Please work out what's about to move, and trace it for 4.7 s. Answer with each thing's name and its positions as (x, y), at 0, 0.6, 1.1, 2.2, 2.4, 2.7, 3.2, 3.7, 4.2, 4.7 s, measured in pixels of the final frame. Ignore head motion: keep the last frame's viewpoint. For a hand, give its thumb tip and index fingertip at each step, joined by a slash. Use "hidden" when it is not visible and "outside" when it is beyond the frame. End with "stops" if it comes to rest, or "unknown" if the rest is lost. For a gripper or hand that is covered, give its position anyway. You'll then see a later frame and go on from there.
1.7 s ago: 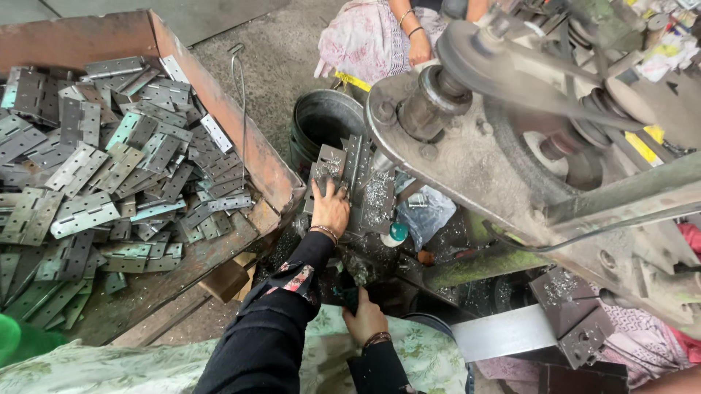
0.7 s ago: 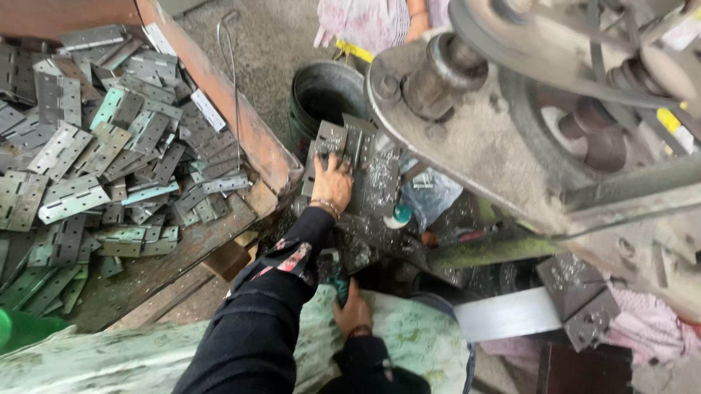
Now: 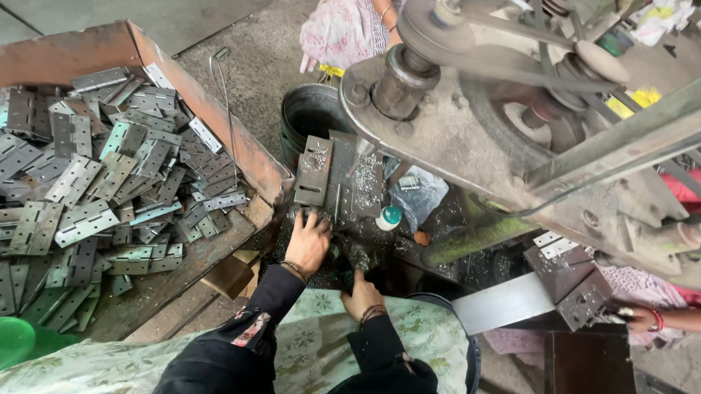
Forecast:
green-gripped machine lever: (346, 278) (345, 275) (351, 285) (344, 283) (350, 279) (346, 289) (344, 283) (348, 275) (343, 280) (356, 264)
dark steel hinge: (335, 206) (326, 204) (361, 200) (341, 189) (342, 185) (349, 184) (346, 169) (345, 163) (346, 159) (342, 157)
left hand: (324, 243)/(325, 230) (320, 216)/(322, 203) (329, 198)/(324, 181) (337, 210)/(336, 197) (339, 206)/(336, 198) (342, 199)/(339, 192) (342, 188)/(337, 183) (341, 192)/(337, 186) (345, 187)/(341, 177) (227, 227)/(216, 212)
right hand: (343, 295)/(359, 269) (341, 283)/(359, 263) (374, 217)/(382, 209) (343, 301)/(360, 273) (348, 300)/(363, 274) (341, 304)/(358, 279) (342, 298)/(359, 273) (347, 293)/(363, 269) (342, 297)/(359, 275) (356, 278)/(369, 254)

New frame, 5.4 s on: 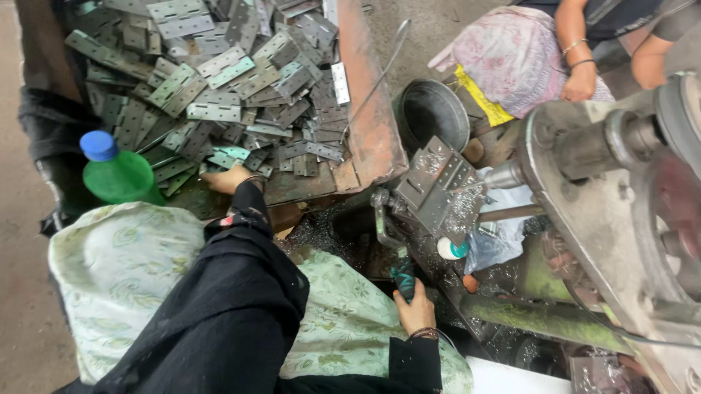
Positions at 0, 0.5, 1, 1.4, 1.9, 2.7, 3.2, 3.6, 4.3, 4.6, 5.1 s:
green-gripped machine lever: (404, 278) (397, 280) (400, 286) (396, 284) (393, 285) (379, 289) (384, 291) (372, 286) (385, 288) stops
grey steel hinge: (228, 158) (269, 175) (459, 227) (454, 217) (451, 209) (456, 197) (449, 197) (450, 193) (459, 187) stops
left hand: (232, 180)/(211, 172) (270, 180)/(247, 171) (418, 245)/(427, 224) (419, 243)/(425, 219) (422, 225)/(427, 213) (425, 216)/(428, 208) (417, 215)/(417, 205) (418, 213)/(418, 203) (420, 210)/(413, 204) (426, 208)/(420, 200) (420, 217)/(420, 202)
right hand: (395, 292)/(416, 277) (387, 295)/(409, 279) (390, 297)/(414, 281) (388, 299)/(413, 280) (386, 296)/(409, 281) (370, 300)/(395, 285) (375, 302)/(396, 288) (366, 301)/(390, 286) (377, 295)/(400, 284) stops

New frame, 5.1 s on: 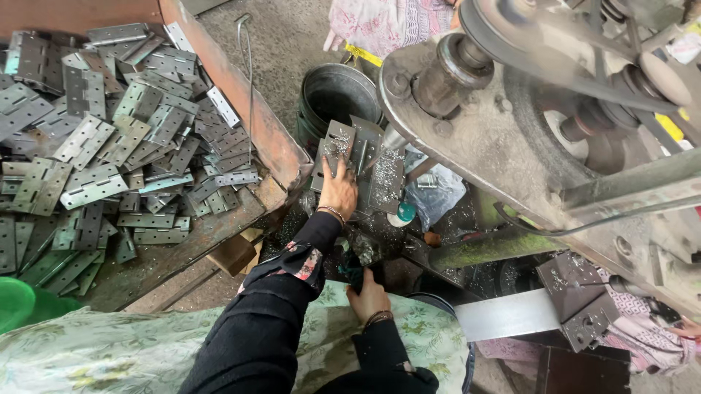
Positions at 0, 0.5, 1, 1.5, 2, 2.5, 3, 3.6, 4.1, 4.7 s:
grey steel hinge: (363, 156) (364, 151) (364, 146) (361, 164) (360, 203) (388, 216) (355, 193) (359, 189) (355, 174) (355, 167)
left hand: (354, 195)/(351, 181) (354, 188)/(354, 175) (359, 177)/(353, 170) (352, 200)/(349, 191) (351, 231)/(352, 218) (365, 208)/(369, 194) (348, 220)/(348, 187) (360, 218)/(367, 203) (351, 199)/(346, 196) (350, 197)/(349, 189)
right hand: (349, 288)/(367, 269) (346, 292)/(364, 270) (347, 291)/(364, 272) (351, 291)/(369, 271) (359, 293)/(380, 271) (399, 216)/(400, 204) (369, 219)/(367, 193) (358, 285)/(373, 255) (347, 294)/(365, 263) (346, 287)/(364, 262)

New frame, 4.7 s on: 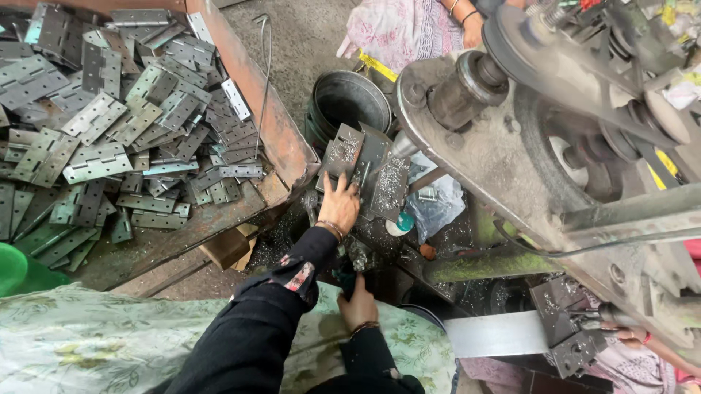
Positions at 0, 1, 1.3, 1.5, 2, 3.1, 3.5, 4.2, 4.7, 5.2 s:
green-gripped machine lever: (345, 280) (348, 275) (344, 274) (352, 277) (347, 284) (363, 272) (356, 278) (331, 275) (345, 278) hidden
grey steel hinge: (363, 175) (365, 162) (368, 155) stops
shiny steel hinge: (98, 162) (98, 162) (98, 162) (98, 162) (98, 162) (105, 159) (101, 166) (212, 215) (300, 254) (384, 302)
left hand: (354, 203)/(353, 196) (362, 195)/(357, 178) (362, 193)/(360, 177) (362, 189)/(358, 175) (371, 190)/(369, 171) (102, 188)/(90, 179) (91, 200)/(83, 195) (141, 218)/(135, 209) (284, 233)/(279, 209) (340, 276)/(339, 248)
right hand: (341, 292)/(360, 269) (341, 290)/(363, 268) (337, 292)/(357, 272) (346, 291)/(367, 268) (340, 299)/(359, 278) (359, 289)/(379, 263) (352, 297)/(370, 270) (330, 300)/(344, 272) (340, 281)/(352, 266) (364, 293)/(364, 282)

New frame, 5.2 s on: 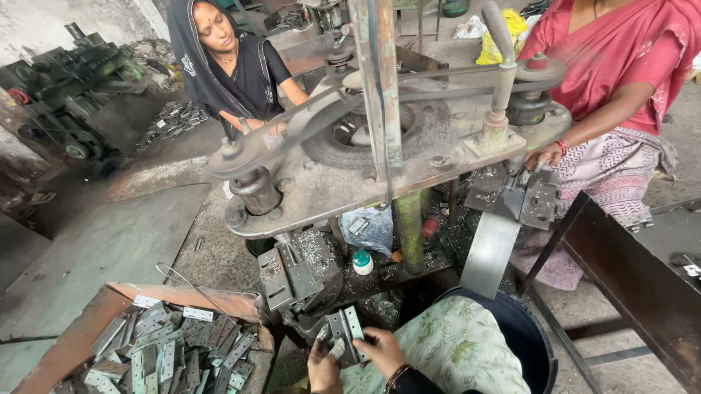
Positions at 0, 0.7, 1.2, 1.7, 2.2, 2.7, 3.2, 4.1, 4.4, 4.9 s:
green-gripped machine lever: hidden hidden hidden hidden hidden (362, 324) (374, 338) (370, 330) (374, 348) (373, 337)
grey steel hinge: (290, 252) (290, 252) (290, 252) (290, 252) (290, 252) (311, 247) (302, 241) (299, 236) hidden hidden
shiny steel hinge: (346, 334) (362, 340) (357, 330) (333, 299) (313, 276) (315, 273) (304, 263) (300, 257) stops
left hand: (340, 345)/(328, 327) (359, 357)/(349, 337) (359, 349)/(348, 325) (338, 317)/(322, 302) (320, 317)/(309, 297) (332, 293)/(327, 287) (331, 284)/(326, 281) (328, 278)/(326, 282) (325, 272)/(323, 273) (326, 275)/(322, 271)
right hand: (355, 340)/(356, 332) (374, 343)/(371, 339) (376, 341)/(372, 327) (357, 317)/(353, 300) (349, 302)/(351, 283) (370, 341)/(366, 310) (382, 360)/(384, 331) (380, 347)/(382, 317) (384, 363)/(385, 331) (383, 351)/(384, 322)

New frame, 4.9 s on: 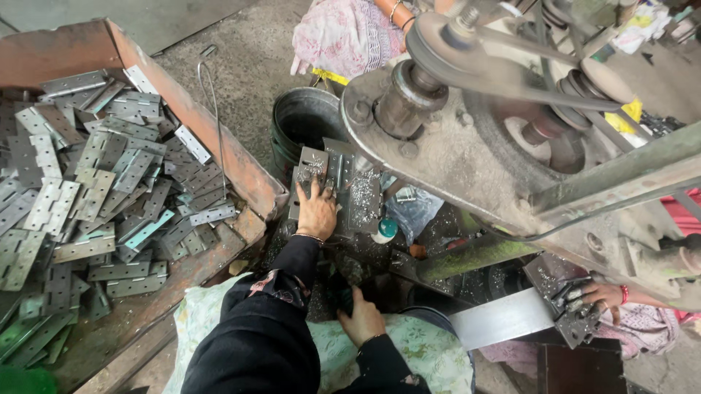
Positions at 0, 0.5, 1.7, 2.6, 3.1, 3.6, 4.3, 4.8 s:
green-gripped machine lever: (343, 298) (332, 306) (363, 303) (368, 307) (370, 308) (360, 306) (347, 304) (351, 286)
shiny steel hinge: (337, 178) (340, 176) (344, 176) (344, 205) (370, 221) (343, 205) (341, 196) (339, 194)
left hand: (336, 205)/(331, 195) (335, 204)/(331, 192) (341, 198)/(334, 198) (335, 237)/(338, 225) (348, 215)/(350, 207) (329, 217)/(330, 200) (342, 218)/(333, 216) (342, 223)/(334, 216)
right hand: (341, 315)/(357, 287) (330, 322)/(349, 294) (365, 313)/(366, 302) (367, 315)/(373, 302) (381, 244)/(387, 232) (354, 238)/(345, 217) (342, 320)/(358, 289) (348, 305)/(363, 281)

